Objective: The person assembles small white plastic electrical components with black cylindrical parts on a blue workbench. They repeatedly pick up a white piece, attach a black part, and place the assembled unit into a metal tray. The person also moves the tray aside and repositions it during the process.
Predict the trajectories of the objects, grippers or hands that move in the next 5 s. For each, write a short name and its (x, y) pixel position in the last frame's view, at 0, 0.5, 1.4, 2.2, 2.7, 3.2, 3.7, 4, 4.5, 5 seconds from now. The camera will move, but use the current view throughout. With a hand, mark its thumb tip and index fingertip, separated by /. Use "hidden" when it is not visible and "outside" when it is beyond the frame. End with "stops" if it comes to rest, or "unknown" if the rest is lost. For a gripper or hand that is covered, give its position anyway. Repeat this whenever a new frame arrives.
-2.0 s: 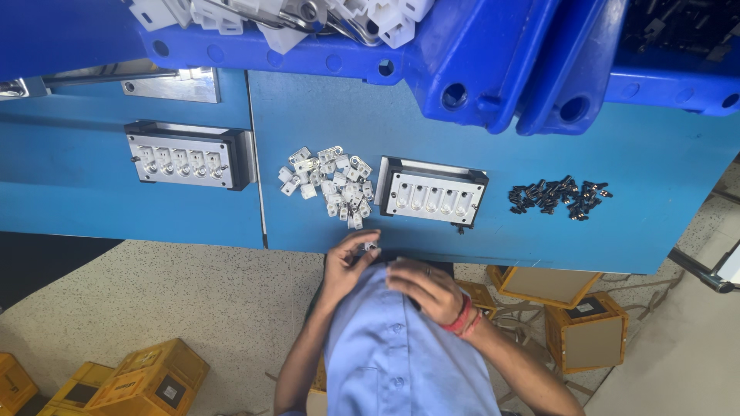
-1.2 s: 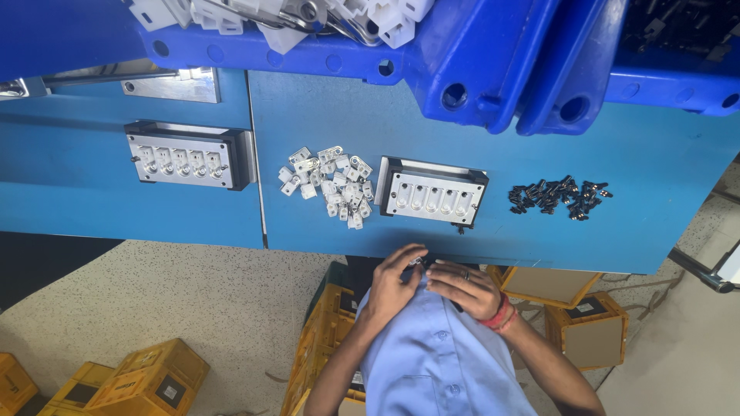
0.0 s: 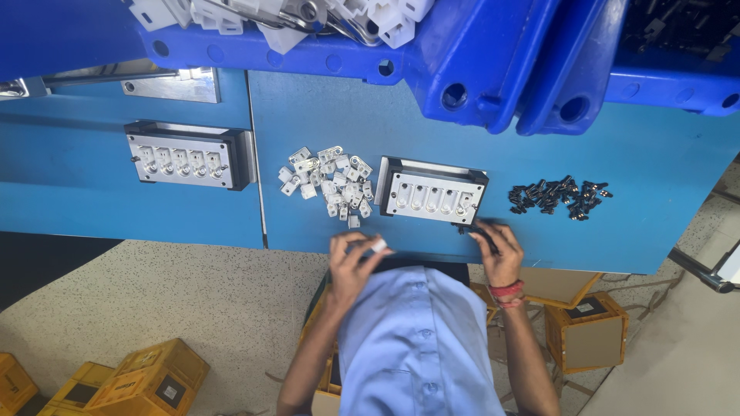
white plastic housing: (378, 245) (424, 259) (403, 261) (451, 201) stops
white plastic housing: (354, 221) (354, 221) (354, 221) (355, 221) (390, 258) (405, 266) (408, 263) (409, 268) (434, 225) (435, 197)
white plastic housing: (364, 209) (364, 209) (364, 209) (364, 209) (364, 209) (364, 209) (364, 209) (364, 209) (364, 209) (383, 236)
black tweezers: (488, 242) (465, 281) (428, 295) (458, 261) (474, 244) (437, 275) (437, 298) (436, 297) (461, 273) (485, 250)
left hand: (389, 254)/(379, 240) (424, 265)/(429, 246) (410, 269)/(415, 247) (358, 232)/(352, 215) (392, 260)/(386, 255) (408, 271)/(416, 254) (411, 267)/(415, 248) (416, 279)/(419, 257) (373, 236)/(379, 216) (381, 243)/(377, 235)
right hand: (473, 234)/(479, 224) (448, 280)/(452, 272) (416, 293)/(412, 284) (450, 221)/(465, 200) (457, 239)/(466, 230) (413, 278)/(423, 262) (438, 315)/(433, 302) (427, 304)/(424, 292) (425, 237)/(436, 217) (465, 239)/(471, 227)

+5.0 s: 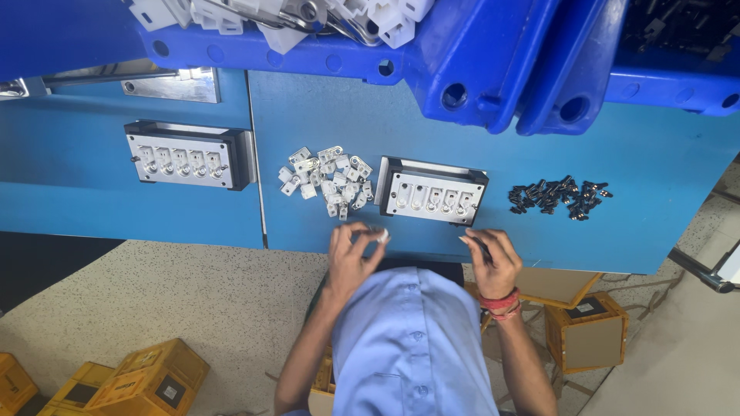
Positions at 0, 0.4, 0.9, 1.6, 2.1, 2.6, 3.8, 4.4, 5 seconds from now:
white plastic housing: (383, 237) (405, 253) (412, 265) (409, 266) (413, 261) (420, 196) stops
white plastic housing: (360, 201) (360, 201) (360, 201) (360, 201) (360, 201) (360, 201) (403, 255) (406, 256) (402, 214)
black tweezers: (484, 251) (464, 260) (438, 272) (441, 275) (453, 271) (465, 267) (445, 284) hidden hidden
left hand: (381, 243)/(377, 235) (415, 261)/(408, 247) (410, 271)/(418, 248) (411, 272)/(417, 254) (417, 271)/(423, 252) (426, 210)/(420, 186) (407, 260)/(409, 249) (407, 260)/(414, 245) (405, 231)/(405, 210)
right hand: (464, 239)/(471, 228) (454, 230)/(463, 225) (417, 272)/(422, 261) (423, 271)/(424, 261) (435, 298)/(431, 288) (457, 272)/(463, 265) (425, 290)/(433, 276) (428, 300)/(426, 292) (434, 298)/(437, 290)

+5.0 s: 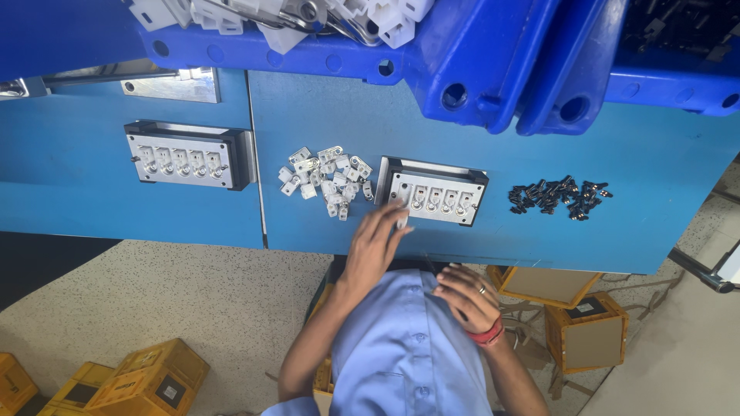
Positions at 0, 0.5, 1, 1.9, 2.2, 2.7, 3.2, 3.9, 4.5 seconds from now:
five-slot metal tray: (432, 198) (432, 198) (266, 228) (98, 151) stops
white plastic housing: (402, 213) (404, 194) hidden hidden hidden hidden hidden hidden hidden
black tweezers: hidden (478, 258) (497, 232) (497, 227) (497, 226) hidden hidden (570, 140) (570, 140)
left hand: (406, 230)/(405, 208) (424, 229)/(421, 212) (260, 243)/(266, 254) (93, 167)/(110, 153) (305, 233)/(272, 197) (717, 16)/(711, 11) (698, 31)/(701, 5) (439, 254)/(443, 240) (383, 283)/(391, 274)
right hand: (434, 296)/(438, 288) (473, 262)/(474, 256) (496, 228)/(494, 223) (497, 219)/(494, 216) (496, 219)/(493, 215) (502, 240)/(509, 230) (554, 119)/(563, 112) (494, 151)/(503, 135) (360, 158)/(352, 150)

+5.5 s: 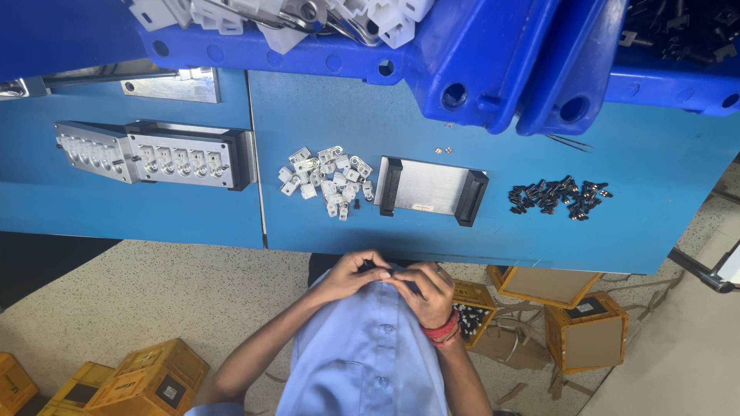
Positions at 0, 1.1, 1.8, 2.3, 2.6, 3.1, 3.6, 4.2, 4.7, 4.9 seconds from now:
black cylindrical part: (391, 273) (437, 235) stops
black cylindrical part: hidden hidden (404, 256) (430, 227) stops
black cylindrical part: hidden hidden (375, 232) (377, 232) (382, 231) (406, 264) (417, 275) (458, 233) stops
left hand: (386, 274)/(388, 272) (366, 220)/(361, 217) (400, 258)/(402, 257) (375, 241)/(372, 225) (384, 236)/(381, 229) (402, 255)/(406, 255) (419, 280)/(412, 274) (394, 249)/(410, 253) (398, 255)/(405, 253) (411, 258)/(414, 254)
right hand: (386, 281)/(399, 273) (439, 164)/(442, 158) (405, 265)/(409, 253) (449, 199)/(464, 192) (446, 160)/(453, 157) (407, 272)/(416, 264) (415, 284)/(423, 270) (472, 171)/(477, 158) (432, 247)/(427, 243) (419, 268)/(422, 257)

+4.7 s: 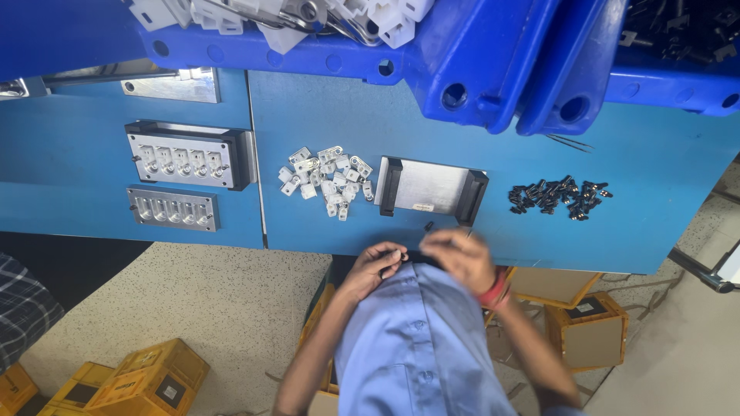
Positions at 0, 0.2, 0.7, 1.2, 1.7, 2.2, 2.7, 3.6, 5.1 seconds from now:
black cylindrical part: (405, 254) (415, 256) (432, 263) (445, 232) stops
black cylindrical part: hidden hidden hidden hidden hidden (436, 271) (475, 228) stops
left hand: (398, 254)/(404, 252) (411, 257)/(413, 254) (440, 273)/(439, 262) (417, 246)/(420, 238) (422, 252)/(427, 245) (433, 286)/(440, 268) (437, 244)/(445, 237) (437, 260)/(445, 251) (430, 257)/(438, 250)
right hand: (432, 246)/(427, 242) (419, 267)/(422, 256) (437, 276)/(446, 262) (484, 149)/(506, 142) (450, 249)/(450, 246) (436, 285)/(444, 273) (473, 232)/(482, 219) (442, 265)/(448, 254) (436, 266)/(445, 261)

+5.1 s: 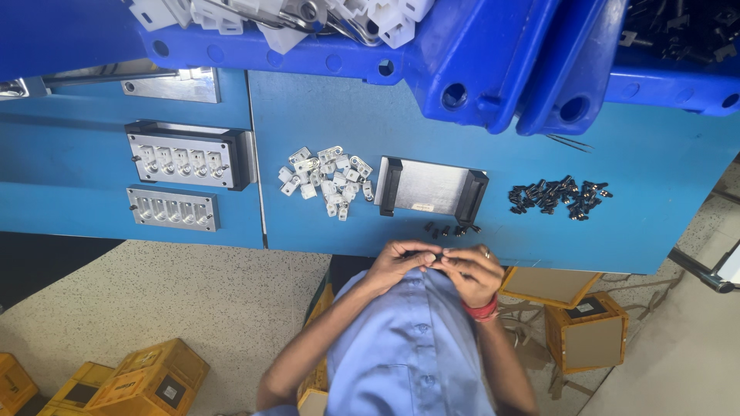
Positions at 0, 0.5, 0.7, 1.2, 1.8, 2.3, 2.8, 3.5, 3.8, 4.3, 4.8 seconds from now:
black cylindrical part: (438, 258) (439, 273) (482, 225) stops
black cylindrical part: hidden hidden hidden hidden hidden hidden hidden (433, 261) (440, 264) (478, 229) hidden
left hand: (430, 257)/(439, 249) (440, 285)/(442, 259) (437, 251)/(440, 244) (417, 255)/(419, 244) (421, 270)/(428, 255) (445, 279)/(442, 267) (428, 275)/(435, 262) (424, 260)/(428, 252) (432, 268)/(437, 256) (431, 249)/(439, 244) (424, 254)/(429, 244)
right hand: (436, 265)/(445, 260) (439, 282)/(444, 271) (475, 232)/(488, 222) (457, 111)/(465, 102) (429, 274)/(433, 263) (453, 275)/(456, 263) (499, 141)/(505, 132) (434, 269)/(444, 257) (435, 274)/(443, 262) (462, 234)/(478, 218) (505, 114)/(514, 105)

